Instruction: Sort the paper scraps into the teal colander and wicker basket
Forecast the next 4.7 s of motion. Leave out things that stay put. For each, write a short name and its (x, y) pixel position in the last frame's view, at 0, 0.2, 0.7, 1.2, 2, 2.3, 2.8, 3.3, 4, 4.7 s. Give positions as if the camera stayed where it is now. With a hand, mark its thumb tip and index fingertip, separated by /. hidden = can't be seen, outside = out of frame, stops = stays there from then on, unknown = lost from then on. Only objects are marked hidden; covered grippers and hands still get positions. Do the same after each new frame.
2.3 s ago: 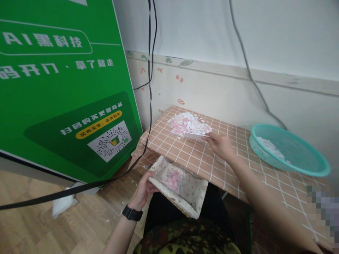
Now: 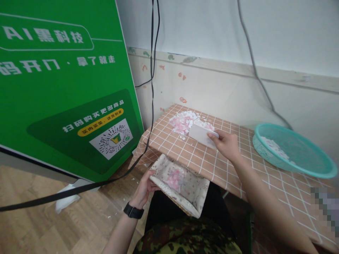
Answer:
white scraper card: (203, 136) (195, 139) (200, 138) (203, 138) (202, 139) (203, 139) (204, 140) (199, 142) (199, 141) (196, 139)
right hand: (210, 134)/(211, 138) (203, 137)/(206, 143) (207, 135)/(210, 141) (209, 134)/(211, 140) (208, 138)/(211, 142) (209, 138)/(210, 141) (210, 139)/(213, 143) (205, 144)/(209, 147) (205, 143)/(207, 146) (205, 140)/(204, 142)

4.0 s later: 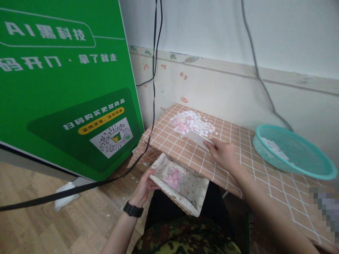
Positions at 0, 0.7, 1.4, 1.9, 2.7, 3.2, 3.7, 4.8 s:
white scraper card: (200, 140) (197, 138) (194, 148) (190, 155) (190, 137) (184, 152) (210, 139) (191, 143)
right hand: (207, 143)/(208, 146) (206, 140)/(205, 142) (205, 152)/(201, 152) (200, 161)/(196, 159) (199, 141)/(198, 142) (196, 155)/(191, 153) (219, 143)/(220, 146) (200, 151)/(197, 149)

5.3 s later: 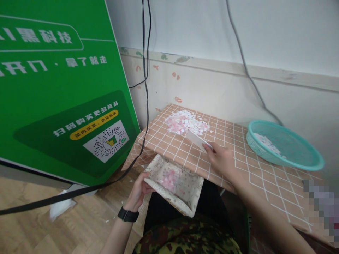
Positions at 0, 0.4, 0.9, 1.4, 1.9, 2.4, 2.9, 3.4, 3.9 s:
fabric-lined wicker basket: (174, 184) (170, 182) (170, 182) (169, 182) (169, 181) (169, 182) (171, 184) (179, 189) (185, 189)
white scraper card: (198, 141) (190, 133) (182, 128) (183, 129) (190, 125) (193, 128) (194, 130) (202, 130) (196, 126)
left hand: (150, 173)/(153, 174) (146, 172)/(149, 174) (144, 172)/(148, 172) (143, 172)/(148, 172) (143, 172)/(148, 172) (143, 172)/(148, 173) (146, 173)/(150, 174) (154, 177)/(158, 174) (161, 180)/(163, 177)
right hand: (206, 146)/(207, 150) (196, 135)/(196, 139) (190, 126)/(192, 130) (189, 125)/(193, 129) (197, 124)/(201, 128) (199, 125)/(202, 130) (201, 128)/(204, 132) (210, 127)/(213, 132) (203, 123)/(205, 127)

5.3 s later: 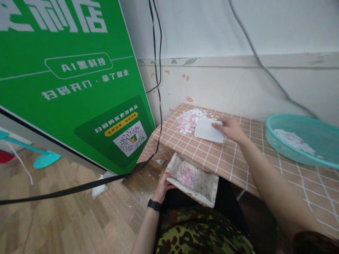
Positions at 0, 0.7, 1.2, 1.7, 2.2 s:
white scraper card: (209, 131) (211, 133) (220, 136) (218, 145) (213, 152)
right hand: (212, 124)/(212, 124) (217, 129)/(218, 129) (228, 133)/(228, 135) (225, 140)/(223, 140) (219, 149)/(219, 150)

